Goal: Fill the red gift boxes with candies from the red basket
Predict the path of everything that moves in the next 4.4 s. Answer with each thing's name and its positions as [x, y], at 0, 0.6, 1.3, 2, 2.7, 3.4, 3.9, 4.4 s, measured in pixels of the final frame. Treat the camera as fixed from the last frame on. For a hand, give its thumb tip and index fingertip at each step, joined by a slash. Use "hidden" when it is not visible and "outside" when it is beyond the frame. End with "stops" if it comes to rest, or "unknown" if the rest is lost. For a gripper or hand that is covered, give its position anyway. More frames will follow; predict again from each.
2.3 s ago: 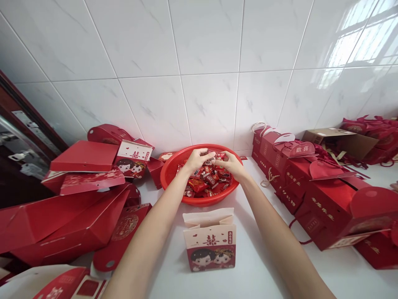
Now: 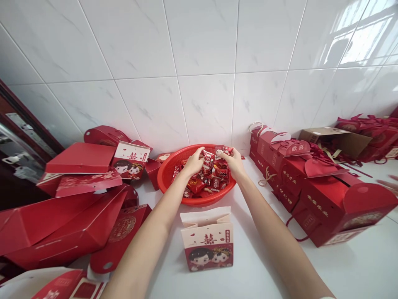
left hand: [202, 157]/[205, 147] [203, 174]/[212, 164] [207, 176]/[205, 170] [198, 167]/[194, 167] [208, 173]/[209, 163] [203, 167]/[205, 164] [202, 178]/[209, 172] [204, 172]/[207, 169]

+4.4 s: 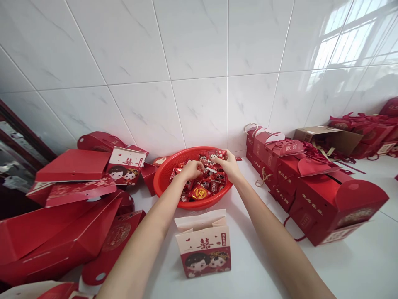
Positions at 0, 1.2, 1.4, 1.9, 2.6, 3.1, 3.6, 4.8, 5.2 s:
cream and red gift box with cartoon couple: [204, 248] [204, 248] [204, 248] [204, 248] [206, 244] [208, 246] [207, 246] [204, 221] [207, 210]
handful of red wrapped candies: [220, 156] [203, 162] [204, 163] [203, 159] [211, 182] [205, 191] [201, 194] hidden hidden
left hand: [200, 175]/[204, 172] [202, 172]/[196, 160] [200, 170]/[198, 160] [197, 168]/[202, 153] [197, 226]/[208, 222] [200, 243]/[204, 214] [199, 246]/[204, 214] [191, 206]/[198, 178] [188, 191]/[187, 176]
right hand: [210, 157]/[216, 154] [198, 170]/[202, 163] [197, 169]/[201, 163] [195, 167]/[199, 160] [203, 204]/[199, 187] [196, 209]/[192, 197] [190, 210]/[192, 197] [219, 202]/[213, 188] [212, 183]/[214, 186]

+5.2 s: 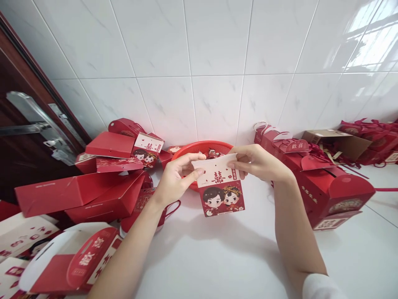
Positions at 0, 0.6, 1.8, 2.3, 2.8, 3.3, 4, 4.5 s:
cream and red gift box with cartoon couple: [220, 187] [222, 192] hidden [357, 228] stops
small red gift box with rope handles: [143, 206] [143, 206] [143, 206] [143, 206] [150, 210] [161, 220] [186, 213] [205, 213]
left hand: [207, 169]/[205, 158] [202, 170]/[209, 164] [214, 184]/[215, 178] [212, 186]/[215, 179] [169, 185]/[170, 176] [173, 202]/[184, 193] [191, 177]/[193, 173] [185, 206]/[194, 200]

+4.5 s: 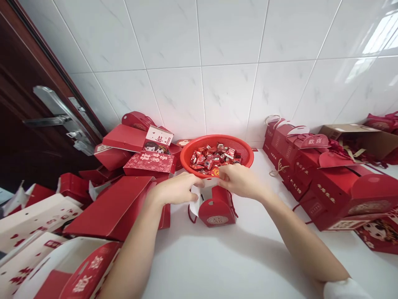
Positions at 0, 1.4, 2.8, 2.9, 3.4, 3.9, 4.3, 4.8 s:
small red gift box with rope handles: [213, 205] [221, 212] stops
red candy packet with round gold emblem: [216, 172] [216, 172] [219, 156] [218, 153] [204, 148] [199, 155] stops
small bunch of red wrapped candies: hidden hidden hidden hidden [234, 144] [241, 144] stops
right hand: [220, 181]/[225, 182] [232, 207]/[229, 192] [219, 149]/[220, 155] [220, 147]/[222, 154] [229, 150]/[232, 142] [240, 137]/[243, 138] [243, 136]/[245, 138] [240, 138]/[244, 138]

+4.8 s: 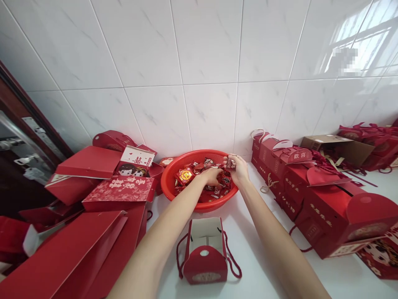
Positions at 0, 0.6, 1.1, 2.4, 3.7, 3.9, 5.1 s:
small bunch of red wrapped candies: [229, 163] [229, 163] [231, 163] [232, 162] [217, 164] stops
right hand: [228, 156]/[231, 155] [229, 155]/[232, 156] [230, 154]/[233, 156] [233, 153]/[233, 155] [216, 164]/[219, 162] stops

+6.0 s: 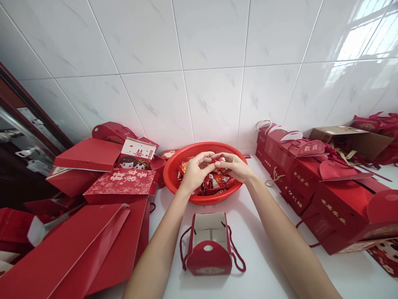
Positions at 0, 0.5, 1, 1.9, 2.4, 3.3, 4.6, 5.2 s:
small bunch of red wrapped candies: [220, 159] [223, 159] [225, 160] [225, 158] [224, 159] [219, 162] [232, 151] [231, 154]
red and white wrapped candy: hidden hidden hidden [199, 172] [196, 169] [203, 165] [204, 162] [202, 165]
left hand: [217, 163]/[215, 155] [197, 196]/[198, 188] [205, 193]/[210, 186] [202, 165]/[205, 160] [191, 153]/[201, 159] [204, 166]/[200, 158] [211, 160]/[211, 157] [214, 161]/[211, 160]
right hand: [215, 162]/[214, 159] [217, 162]/[219, 156] [219, 162]/[220, 156] [218, 160]/[219, 154] [217, 161]/[219, 156] [212, 168]/[211, 161] [224, 152]/[224, 143] [221, 155]/[221, 146]

